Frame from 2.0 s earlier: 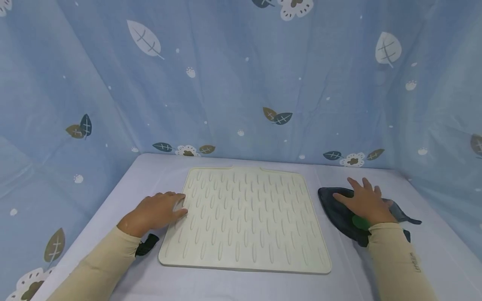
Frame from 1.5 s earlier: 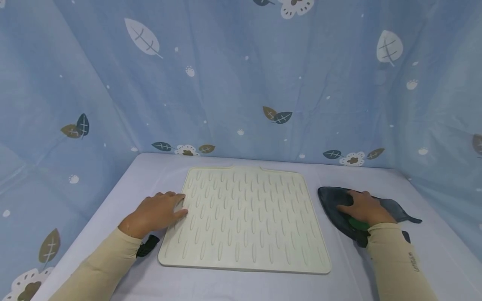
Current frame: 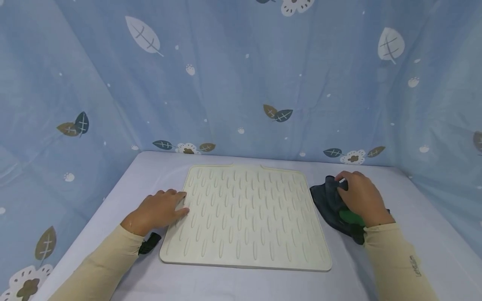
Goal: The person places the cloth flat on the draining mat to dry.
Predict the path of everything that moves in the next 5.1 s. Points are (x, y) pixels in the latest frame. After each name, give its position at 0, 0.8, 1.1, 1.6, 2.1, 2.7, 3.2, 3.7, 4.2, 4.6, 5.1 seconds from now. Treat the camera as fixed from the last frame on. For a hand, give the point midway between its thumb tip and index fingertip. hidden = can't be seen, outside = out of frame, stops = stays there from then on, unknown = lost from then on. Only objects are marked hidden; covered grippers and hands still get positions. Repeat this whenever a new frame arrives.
dark gray and green cloth: (339, 209) (331, 221) (306, 217) (275, 200) (249, 192) (227, 196) (226, 201) (230, 202) (230, 201) stops
right hand: (339, 187) (321, 175) (306, 164) (287, 151) (263, 145) (248, 154) (245, 173) (246, 182) (248, 186) (252, 180) (265, 185)

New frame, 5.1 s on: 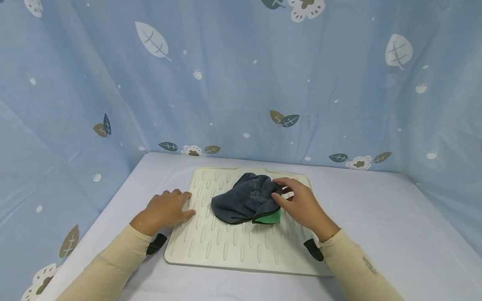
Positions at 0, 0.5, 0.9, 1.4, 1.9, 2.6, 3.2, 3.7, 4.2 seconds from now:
left hand: (189, 206) (207, 200) (216, 207) (212, 206) (206, 195) (204, 184) (214, 205) (217, 208) (215, 210)
right hand: (272, 189) (276, 193) (275, 195) (279, 201) (288, 193) (293, 193) (291, 194) (279, 214) (279, 218)

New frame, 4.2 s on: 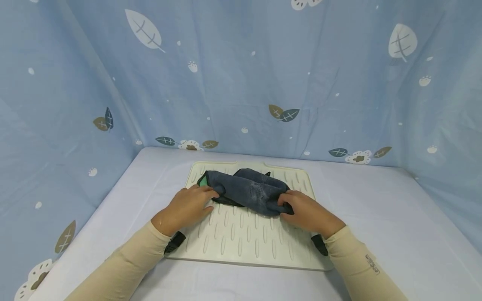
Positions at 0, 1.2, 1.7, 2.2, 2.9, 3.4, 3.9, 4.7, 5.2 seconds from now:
left hand: (213, 205) (216, 210) (220, 207) (221, 209) (216, 197) (215, 195) (220, 207) (214, 200) (214, 206)
right hand: (278, 213) (294, 195) (294, 198) (293, 199) (292, 196) (291, 199) (288, 211) (288, 220) (287, 219)

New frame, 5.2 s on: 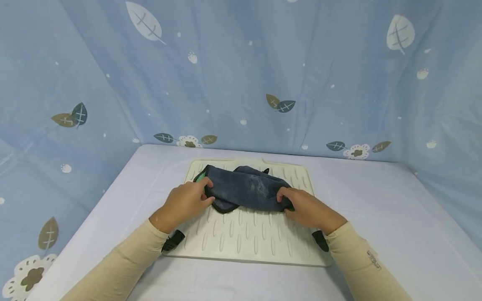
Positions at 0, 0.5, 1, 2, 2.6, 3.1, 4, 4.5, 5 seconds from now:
dark gray and green cloth: (245, 189) (244, 189) (244, 189) (243, 192) (237, 201) (234, 208) (233, 208) (237, 210) (239, 210)
left hand: (211, 195) (212, 195) (211, 194) (200, 185) (192, 195) (187, 205) (185, 209) (209, 201) (217, 212)
right hand: (281, 210) (282, 211) (279, 211) (277, 215) (269, 235) (265, 251) (260, 243) (276, 204) (277, 189)

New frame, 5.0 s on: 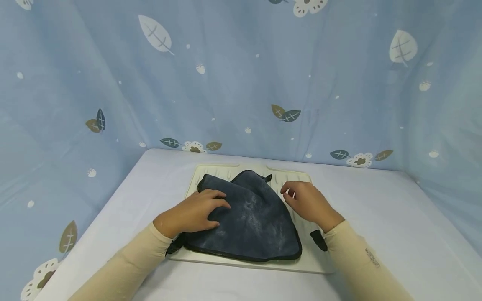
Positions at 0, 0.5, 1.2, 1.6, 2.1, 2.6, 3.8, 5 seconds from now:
right hand: (282, 197) (266, 183) (263, 182) (264, 185) (276, 180) (291, 170) (295, 177) (264, 216)

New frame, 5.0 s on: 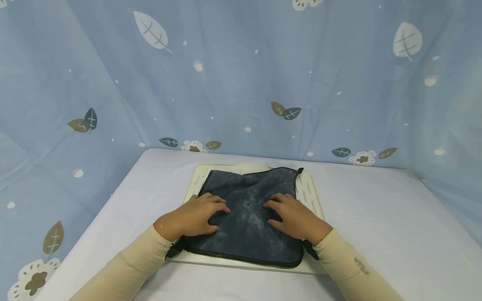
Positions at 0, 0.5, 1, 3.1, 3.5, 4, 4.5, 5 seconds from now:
left hand: (222, 223) (208, 172) (219, 175) (216, 177) (219, 180) (237, 206) (237, 230) (231, 231)
right hand: (265, 217) (264, 217) (264, 217) (263, 215) (263, 215) (263, 215) (259, 222) (254, 256)

